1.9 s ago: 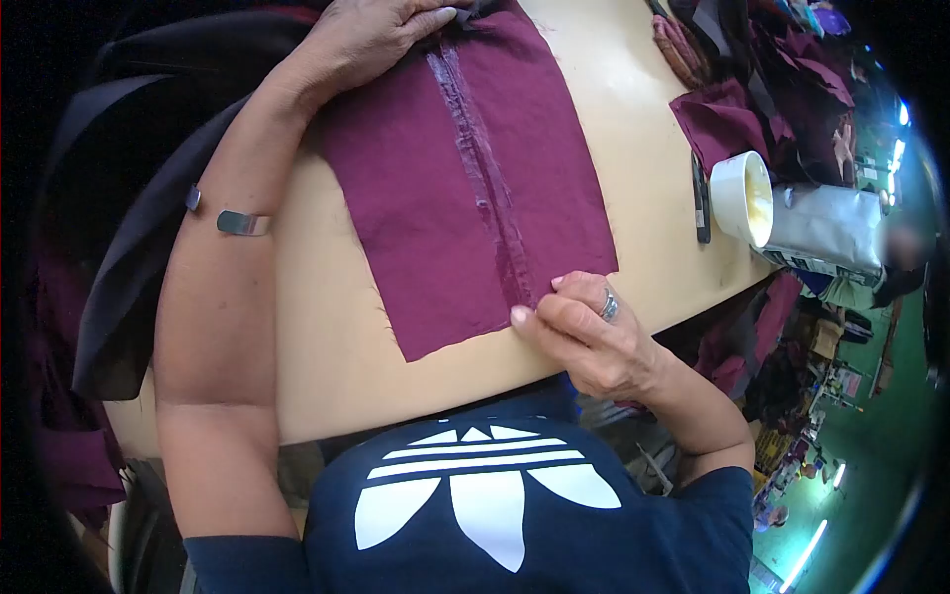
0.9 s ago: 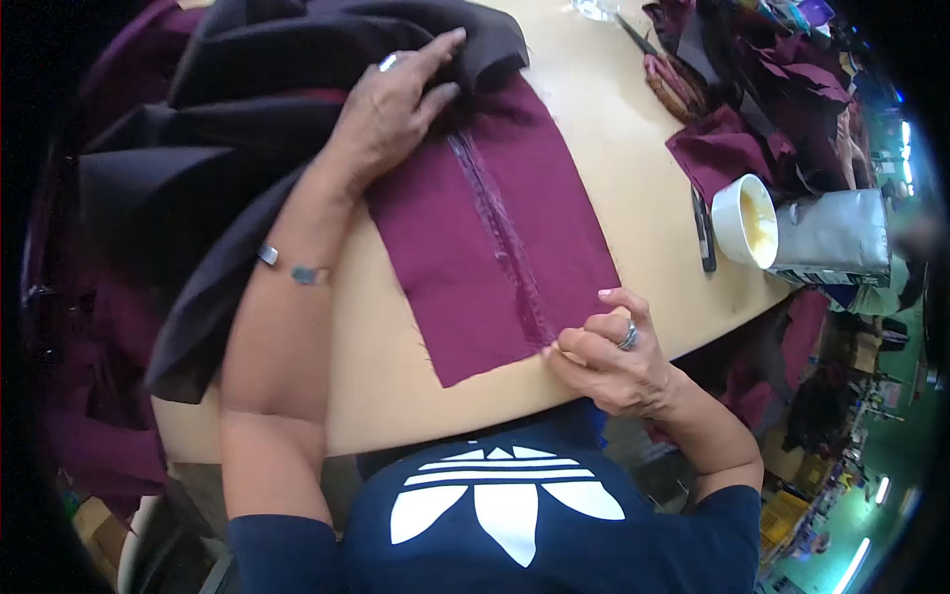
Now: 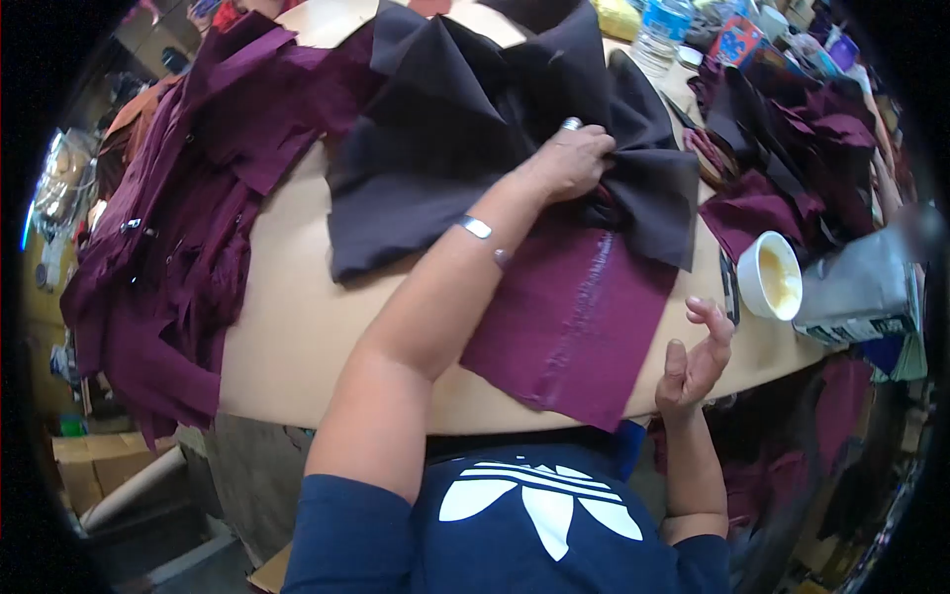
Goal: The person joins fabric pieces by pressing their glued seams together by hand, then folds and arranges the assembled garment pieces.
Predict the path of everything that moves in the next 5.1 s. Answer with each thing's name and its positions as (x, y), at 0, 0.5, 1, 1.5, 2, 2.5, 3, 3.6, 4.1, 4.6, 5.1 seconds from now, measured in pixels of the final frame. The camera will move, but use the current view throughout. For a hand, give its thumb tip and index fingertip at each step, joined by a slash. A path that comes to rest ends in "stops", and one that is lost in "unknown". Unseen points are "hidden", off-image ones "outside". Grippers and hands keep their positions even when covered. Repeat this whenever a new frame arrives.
maroon and dark gray sewn fabric piece: (534, 163) (395, 240) (393, 244) (384, 258) (406, 238) (463, 263) (467, 257) (469, 243) (429, 239) (460, 248) (477, 244)
left hand: (607, 164)/(603, 154) (302, 255)/(300, 244) (383, 212)/(378, 189) (329, 278)/(335, 262) (438, 277)/(459, 237) (441, 274)/(474, 229) (434, 313)/(461, 295) (452, 301)/(480, 270) (430, 323)/(443, 310) (500, 328)/(521, 312) (584, 302)/(596, 282)
right hand: (674, 339)/(709, 305) (652, 336)/(685, 292) (633, 329)/(660, 283) (628, 249)/(650, 189) (525, 152)/(525, 96) (658, 313)/(697, 245) (617, 212)/(603, 160) (570, 214)/(558, 153) (552, 206)/(535, 141) (621, 237)/(615, 187) (616, 234)/(610, 191)

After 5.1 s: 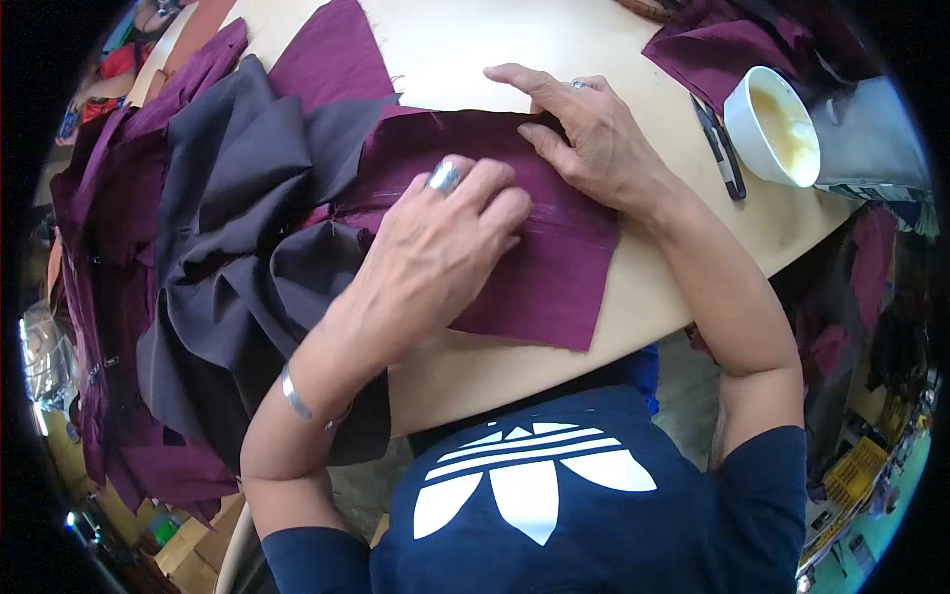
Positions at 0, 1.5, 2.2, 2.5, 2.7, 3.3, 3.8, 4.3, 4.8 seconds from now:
maroon and dark gray sewn fabric piece: (334, 230) (334, 207) (337, 206) (332, 217) (330, 216) (330, 205) (355, 199) (341, 218) (343, 219)
left hand: (509, 238)/(514, 206) (547, 232)/(584, 221) (534, 235)/(540, 222) (488, 223)/(500, 214) (484, 231)/(496, 216) (467, 228)/(481, 209) (429, 223)/(442, 205) (523, 237)/(529, 212) (553, 243)/(572, 233)
right hand: (529, 123)/(490, 71) (543, 126)/(497, 73) (541, 124)/(493, 81) (537, 131)/(482, 91) (540, 131)/(481, 94) (540, 134)/(482, 95) (538, 133)/(485, 98) (535, 128)/(483, 91) (535, 135)/(485, 90)

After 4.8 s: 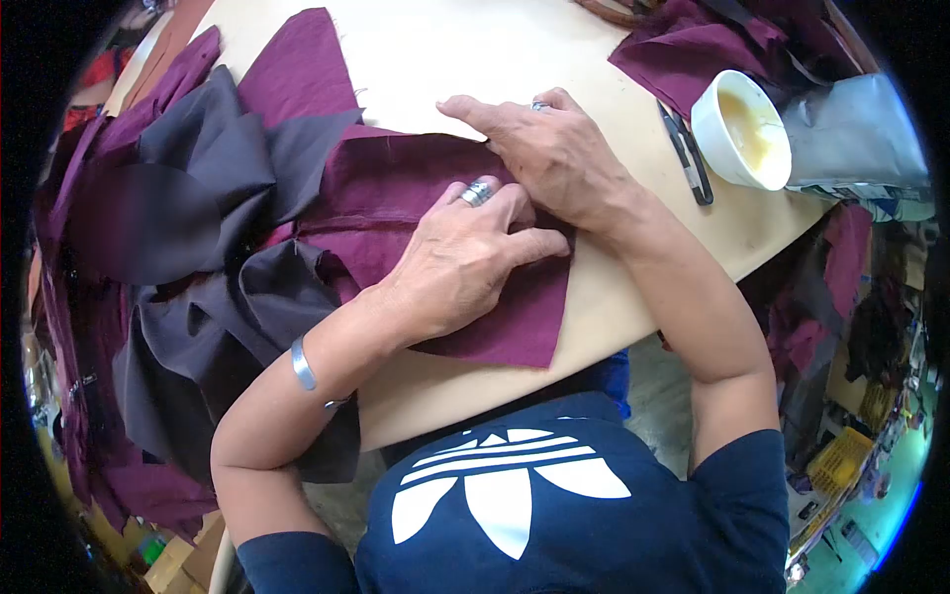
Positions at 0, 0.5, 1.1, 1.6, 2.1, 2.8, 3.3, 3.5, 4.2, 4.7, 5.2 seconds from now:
maroon and dark gray sewn fabric piece: (304, 238) (304, 240) (291, 246) (291, 252) (289, 238) (283, 250) (283, 245) (286, 249) (249, 273) (240, 277) (268, 250)
left hand: (513, 255)/(532, 245) (351, 227)/(362, 215) (327, 235)/(337, 220) (316, 234)/(315, 220) (296, 231)/(306, 209) (489, 283)/(496, 248) (484, 296)/(516, 257) (483, 306)/(516, 263) (509, 327)/(541, 301) (510, 327)/(542, 292) (448, 287)/(468, 243)
right hand: (495, 147)/(443, 103) (500, 143)/(438, 111) (498, 142)/(437, 113) (495, 139)/(439, 110) (497, 146)/(439, 116) (515, 161)/(473, 93) (531, 165)/(494, 98) (533, 166)/(493, 98) (554, 160)/(515, 101) (547, 162)/(507, 103) (501, 158)/(452, 97)

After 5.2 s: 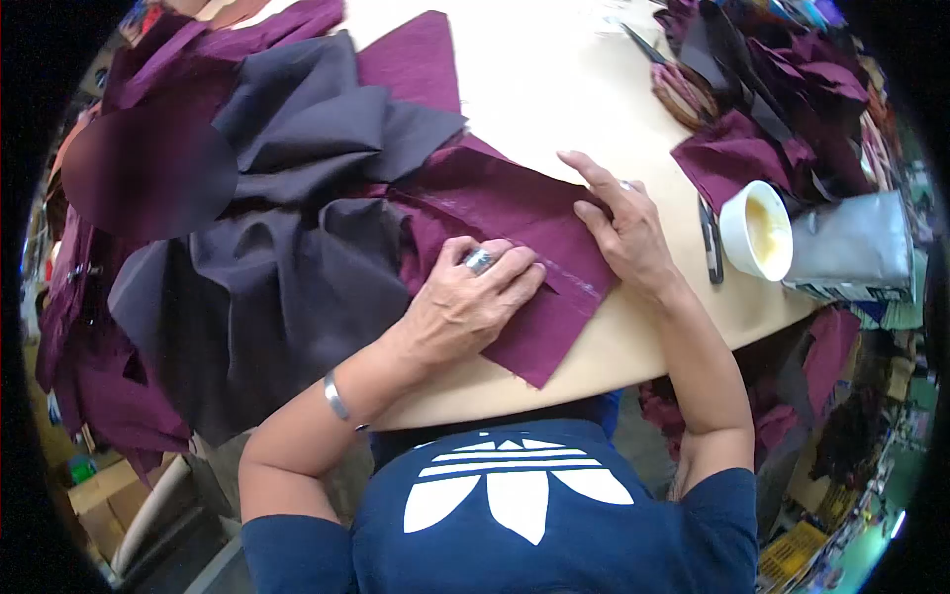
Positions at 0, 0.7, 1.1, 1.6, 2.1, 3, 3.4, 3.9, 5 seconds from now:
maroon and dark gray sewn fabric piece: (364, 215) (378, 215) (371, 215) (375, 212) (385, 213) (357, 235) (337, 250) (359, 237) (382, 228)
left hand: (513, 298)/(541, 267) (499, 300)/(528, 256) (501, 305)/(540, 274) (490, 302)/(528, 269) (471, 286)/(505, 251) (482, 281)/(503, 244) (492, 293)/(498, 265) (465, 302)/(479, 269) (459, 271)/(474, 229)
right hand: (580, 209)/(564, 151) (583, 207)/(563, 160) (577, 196)/(545, 136) (539, 182)/(514, 129) (551, 196)/(520, 141) (547, 204)/(518, 142) (555, 208)/(522, 145) (537, 198)/(513, 135) (538, 200)/(511, 147)

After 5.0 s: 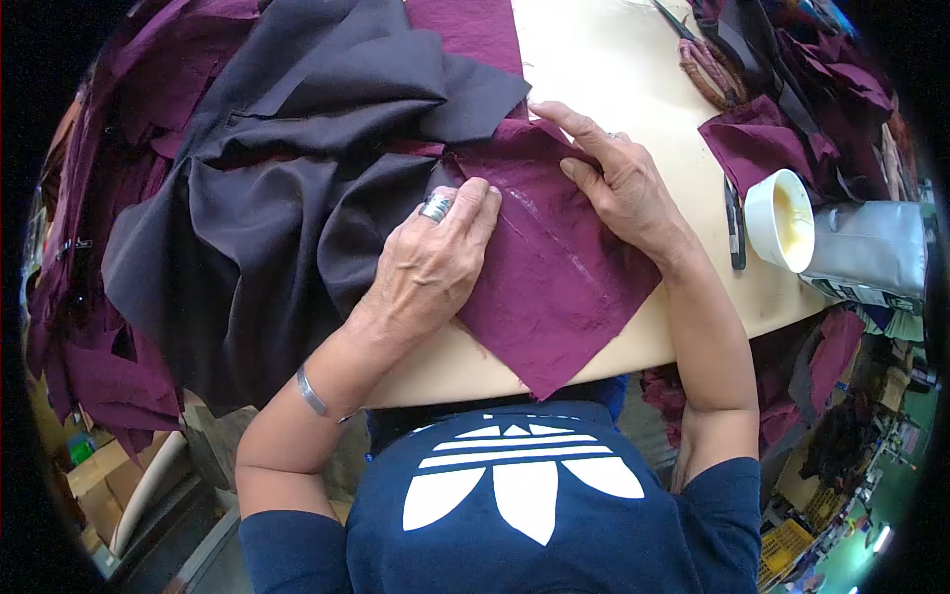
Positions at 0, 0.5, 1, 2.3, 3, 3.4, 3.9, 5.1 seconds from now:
maroon and dark gray sewn fabric piece: (386, 186) (378, 183) (373, 178) (366, 158) (388, 152) (320, 192) (337, 226) (419, 131)
left hand: (471, 235)/(489, 191) (455, 254)/(469, 228) (417, 234)/(417, 195) (381, 220)/(396, 201) (396, 226)/(440, 168) (435, 272)/(471, 237) (516, 393)/(525, 371) (468, 256)/(490, 226)
right hand: (561, 163)/(536, 103) (525, 198)/(488, 138) (515, 209)/(457, 168) (484, 217)/(413, 172) (627, 351)/(610, 318) (682, 267)/(657, 200) (316, 138)/(276, 71) (610, 103)/(641, 8)

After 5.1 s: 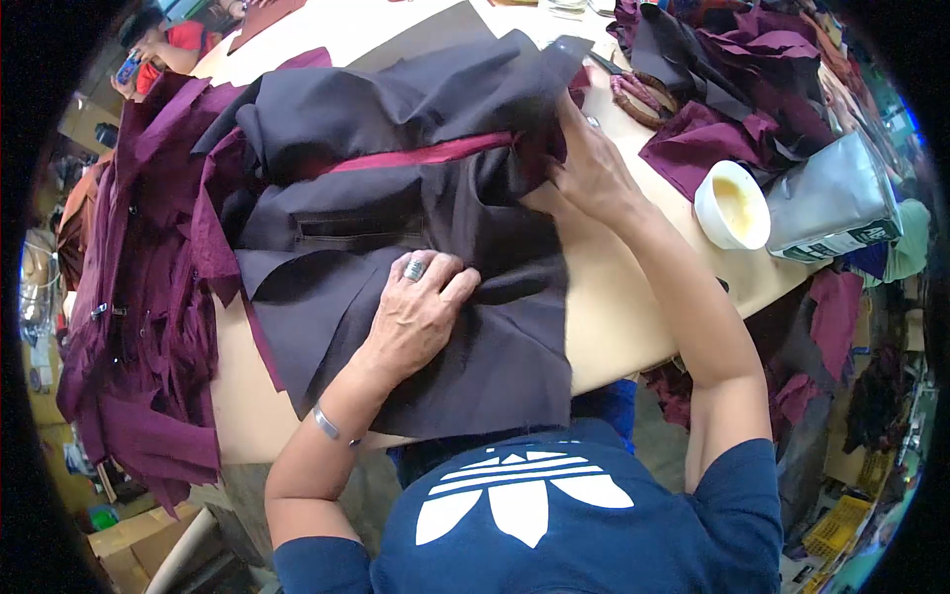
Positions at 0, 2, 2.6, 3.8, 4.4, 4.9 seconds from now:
maroon and dark gray sewn fabric piece: (408, 208) (407, 167) (400, 181) (408, 224) (417, 210) (428, 206)
left hand: (462, 301)/(475, 274) (345, 193)/(357, 148) (438, 158)/(456, 145) (441, 317)/(461, 283) (511, 276)/(524, 250) (516, 272)/(517, 245)
right hand: (550, 155)/(551, 72) (555, 108)/(542, 64) (458, 127)/(462, 46) (534, 192)/(524, 117) (558, 196)/(525, 146) (557, 197)/(533, 151)

